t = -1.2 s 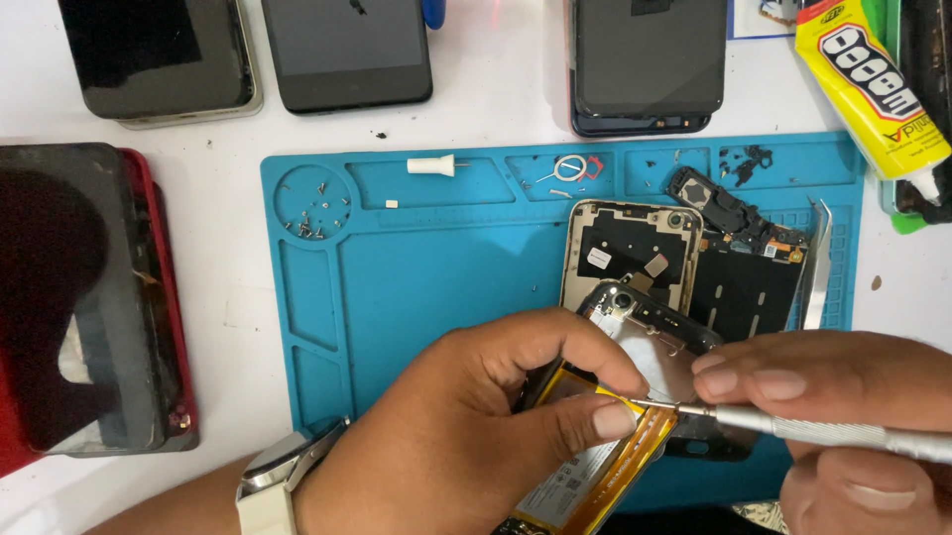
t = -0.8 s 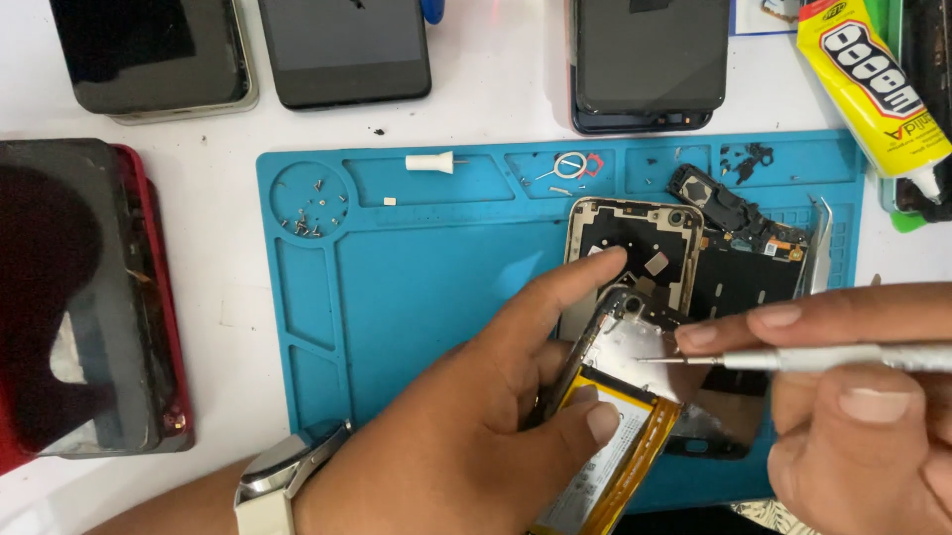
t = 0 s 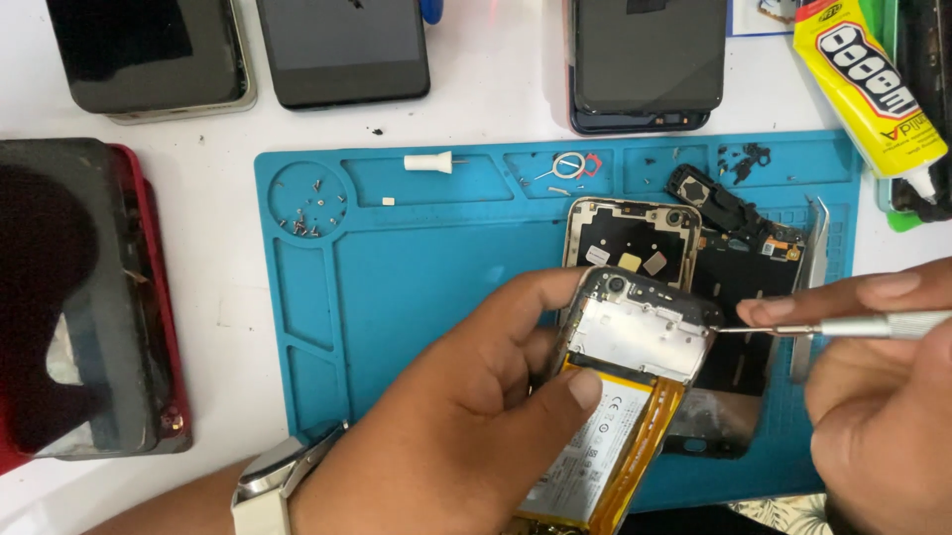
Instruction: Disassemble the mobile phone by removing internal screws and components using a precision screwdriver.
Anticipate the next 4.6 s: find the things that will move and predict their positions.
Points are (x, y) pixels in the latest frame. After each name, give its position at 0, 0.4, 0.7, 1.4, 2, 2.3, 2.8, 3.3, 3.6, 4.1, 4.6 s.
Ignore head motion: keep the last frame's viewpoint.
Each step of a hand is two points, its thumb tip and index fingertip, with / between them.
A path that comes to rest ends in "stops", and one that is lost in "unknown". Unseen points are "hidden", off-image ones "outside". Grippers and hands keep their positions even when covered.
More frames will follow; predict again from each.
opened phone body with yellow-edged battery: (613, 406) (608, 399) (606, 399) (587, 393) (586, 385) (584, 384) (577, 384) stops
silver precision screwdriver with red cap: (870, 325) (858, 323) (848, 318) (824, 347) (836, 334) (838, 327) (836, 319) (837, 318) (840, 319) (846, 310) (851, 317)
left hand: (601, 376)/(635, 295) (593, 365)/(622, 298) (594, 365)/(620, 291) (586, 349)/(611, 279) (573, 337)/(598, 275) (572, 336)/(595, 276) (563, 330)/(583, 268) (568, 332)/(586, 277) stops
right hand: (850, 318)/(781, 302) (884, 306)/(855, 308) (878, 306)/(847, 299) (804, 388)/(802, 278) (812, 333)/(819, 282) (806, 333)/(816, 266) (818, 324)/(772, 262) (792, 311)/(781, 271) (779, 307)/(786, 268) (805, 315)/(793, 271) (824, 326)/(770, 264)

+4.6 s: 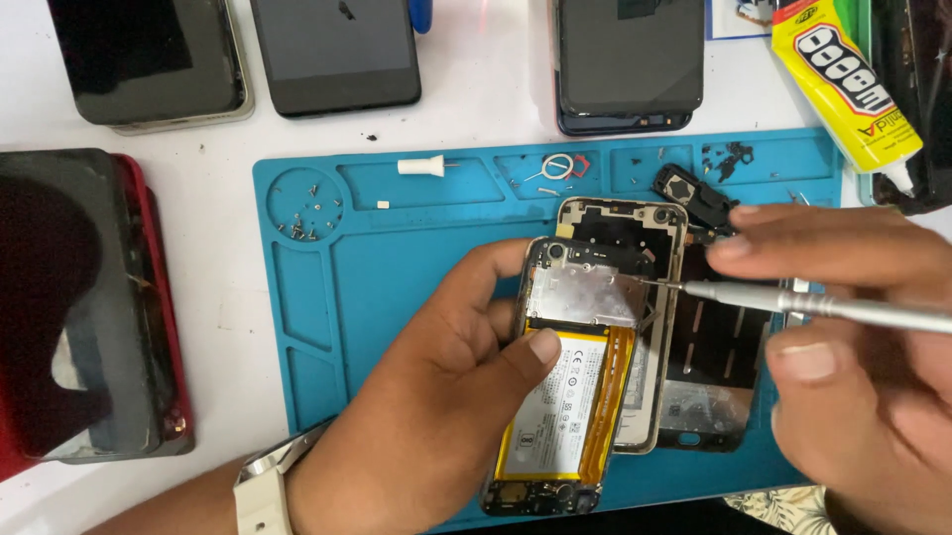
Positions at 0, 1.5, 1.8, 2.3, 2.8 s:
opened phone body with yellow-edged battery: (568, 379) (442, 236) (445, 233) (439, 213) (503, 218)
silver precision screwdriver with red cap: (829, 306) (864, 224) outside (772, 224) (881, 220)
black plastic speaker module: (696, 198) (696, 198) (696, 198) (708, 220) (817, 197)
left hand: (560, 331)/(581, 270) (387, 167)/(395, 105) (395, 176)/(401, 108) (392, 178)/(383, 82) (461, 195)/(448, 149)
right hand: (802, 314)/(753, 258) (798, 224)/(741, 226) (913, 212)/(938, 127) (736, 242)/(787, 215) (833, 228)/(898, 209)

